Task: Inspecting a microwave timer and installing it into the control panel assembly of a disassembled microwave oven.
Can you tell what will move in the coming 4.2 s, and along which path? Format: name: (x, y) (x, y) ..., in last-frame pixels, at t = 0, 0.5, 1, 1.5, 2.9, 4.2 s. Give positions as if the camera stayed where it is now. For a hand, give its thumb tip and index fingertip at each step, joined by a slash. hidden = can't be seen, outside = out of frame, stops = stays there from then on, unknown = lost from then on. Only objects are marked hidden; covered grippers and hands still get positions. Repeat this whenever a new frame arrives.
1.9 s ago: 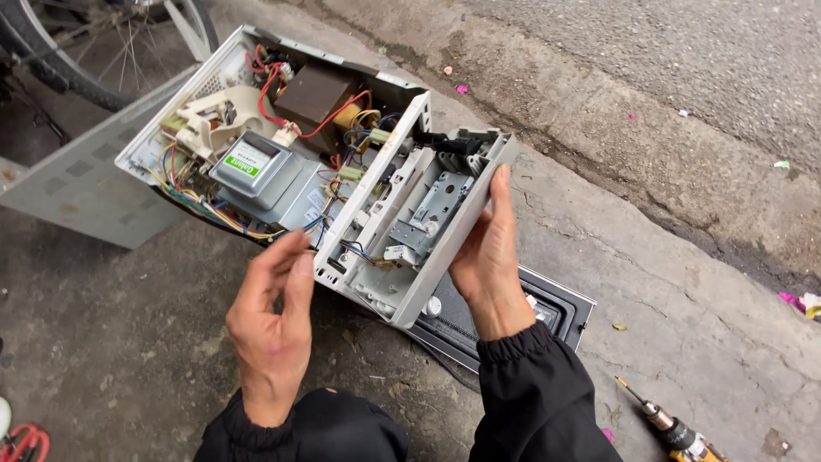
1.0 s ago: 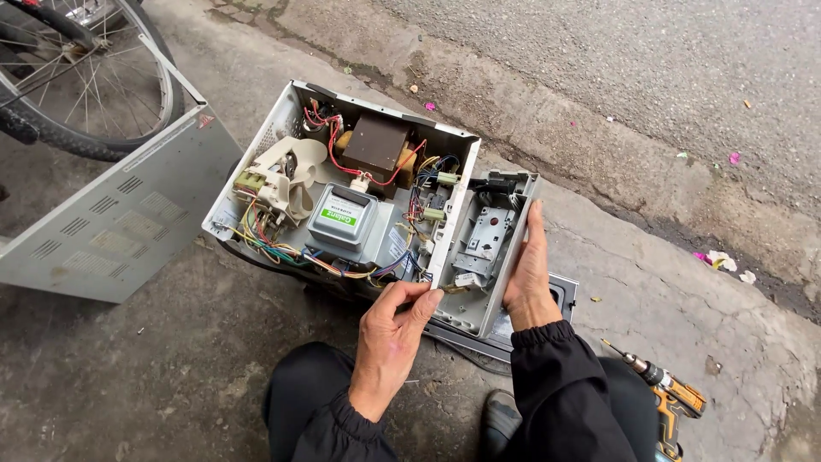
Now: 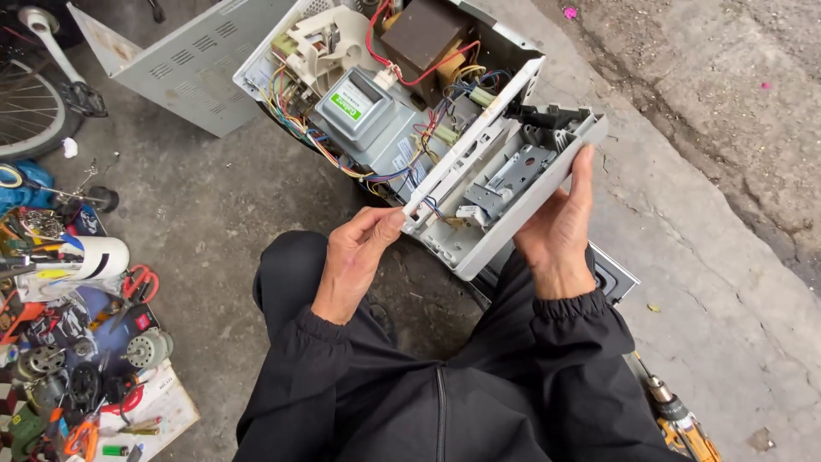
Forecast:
white microwave control panel with timer: (520, 190) (507, 199) (501, 198) (497, 195) (492, 200) (478, 219)
left hand: (399, 218)/(407, 217) (391, 223)/(401, 225) (392, 221)/(402, 219) (389, 220)/(401, 218) (377, 218)/(392, 216) (371, 254)/(381, 245)
right hand: (597, 147)/(532, 158) (595, 147)/(526, 159) (576, 161)/(536, 149) (568, 155)/(517, 150) (571, 174)/(515, 165) (536, 170)/(510, 177)

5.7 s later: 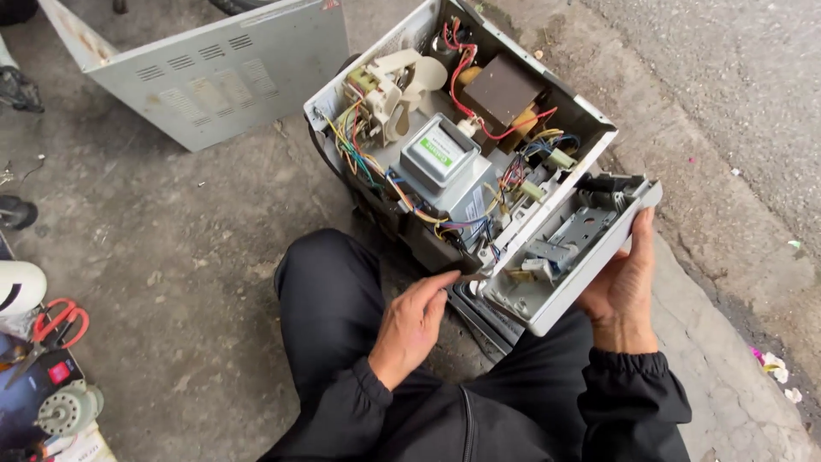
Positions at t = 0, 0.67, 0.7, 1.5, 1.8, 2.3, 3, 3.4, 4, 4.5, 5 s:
white microwave control panel with timer: (577, 250) (588, 239) (588, 239) (591, 237) (594, 240) (580, 237) (585, 243) (592, 240) (597, 237) (592, 238) (600, 243)
left hand: (441, 298)/(453, 275) (473, 291)/(476, 272) (477, 293)/(479, 274) (481, 287)/(477, 278) (480, 287)/(477, 279) (496, 282)/(496, 256) (485, 286)/(467, 235) (478, 288)/(481, 275) (427, 273)/(409, 248) (437, 272)/(431, 242) (442, 273)/(435, 240)
right hand: (653, 217)/(607, 204) (665, 201)/(602, 211) (664, 201)/(600, 211) (661, 209)/(608, 214) (661, 209)/(608, 217) (653, 199)/(590, 210) (661, 196)/(598, 211) (667, 192)/(606, 206) (667, 200)/(623, 191) stops

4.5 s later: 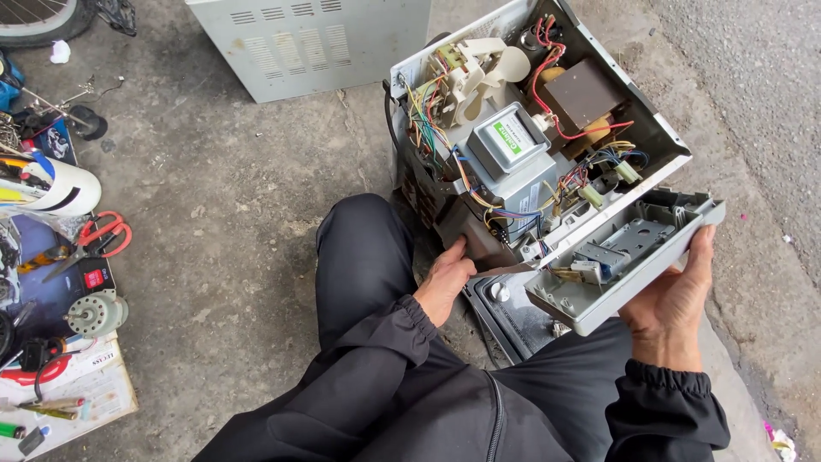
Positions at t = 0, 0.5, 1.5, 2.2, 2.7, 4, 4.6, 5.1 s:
white microwave control panel with timer: (634, 259) (640, 266) (620, 273) (609, 270) (606, 272) (613, 255) (620, 251) (626, 251)
left hand: (469, 268)/(467, 241) (474, 270)/(471, 239) (531, 271)/(528, 253) (534, 275)/(527, 260) (535, 278)/(530, 260) (554, 335)/(551, 255) (555, 327)/(556, 262) (556, 326)/(560, 264)
right hand: (713, 235)/(679, 216) (719, 236)/(678, 217) (695, 234)/(657, 230) (663, 227)/(641, 223) (666, 227)/(624, 226) (680, 214)/(633, 213) (694, 222)/(631, 213) (703, 220)/(645, 224)

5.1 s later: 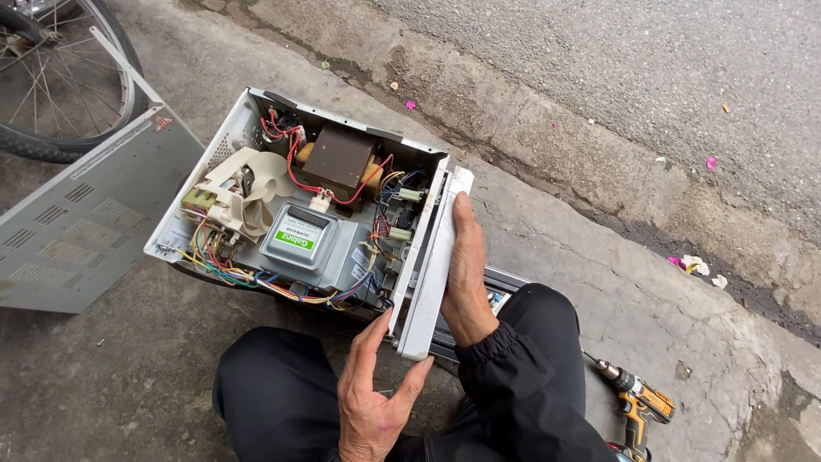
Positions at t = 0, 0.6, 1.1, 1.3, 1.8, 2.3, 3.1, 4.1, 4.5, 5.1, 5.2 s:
white microwave control panel with timer: (432, 263) (430, 261) (426, 255) (418, 259) (414, 258) (407, 264) (419, 262) (424, 260) (434, 253) stops
left hand: (427, 367)/(390, 315) (427, 363)/(392, 311) (397, 335)/(375, 296) (409, 234)/(399, 200) (429, 175)/(425, 170) (418, 176)/(420, 176) (420, 172)/(426, 168) (420, 173)/(412, 161) (392, 182)/(391, 159) (391, 195)/(399, 170) (389, 199)/(400, 176)
right hand: (463, 201)/(435, 225) (458, 199)/(434, 228) (456, 195)/(431, 216) (456, 201)/(419, 215) (447, 189)/(431, 211) (437, 202)/(428, 211) (450, 202)/(431, 210) (457, 201)/(435, 202) (462, 192)/(440, 193) stops

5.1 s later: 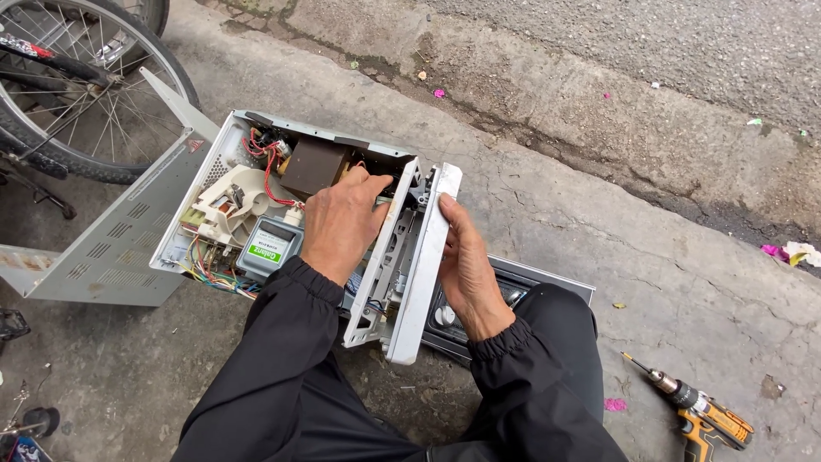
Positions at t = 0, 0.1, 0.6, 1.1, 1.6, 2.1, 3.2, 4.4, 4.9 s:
left hand: (384, 206)/(388, 179) (383, 210)/(391, 184) (389, 204)/(394, 185) (386, 202)/(392, 199) (385, 201)/(392, 203) (381, 200)/(380, 210) (383, 196)/(382, 214) (387, 189)/(378, 213) (405, 193)/(394, 205)
right hand: (443, 200)/(432, 205) (445, 198)/(433, 205) (447, 199)/(433, 208) (442, 201)/(430, 208) (436, 199)/(425, 211) (447, 205)/(428, 221) (429, 202)/(425, 217) (424, 197)/(424, 218) (426, 190)/(434, 198)

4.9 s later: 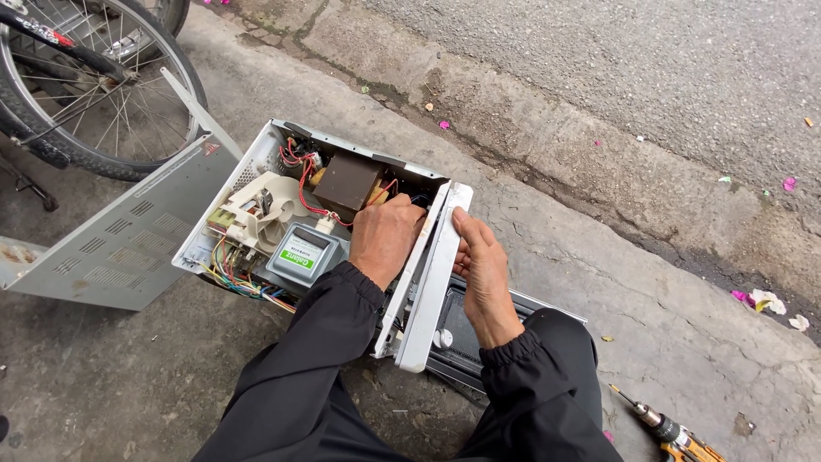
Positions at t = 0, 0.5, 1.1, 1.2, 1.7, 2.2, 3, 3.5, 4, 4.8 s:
white microwave control panel with timer: (432, 276) (437, 275) (436, 285) (437, 283) (431, 287) (433, 290) (440, 287) (439, 283) (440, 289) (450, 289)
left hand: (428, 217)/(417, 227) (424, 212)/(424, 212) (411, 399)/(372, 355) (418, 397)/(379, 356) (422, 385)/(380, 374) (427, 387)/(388, 378) (434, 387)/(393, 363) (431, 382)/(397, 363) (437, 385)/(391, 370) (445, 382)/(406, 371)
right hand: (456, 214)/(456, 223) (453, 205)/(460, 217) (459, 225)/(443, 226) (460, 228)/(440, 224) (448, 231)/(446, 224) (454, 223)/(449, 235) (429, 333)/(422, 350) (427, 334)/(425, 342) (434, 332)/(428, 341) (455, 344)/(432, 348)

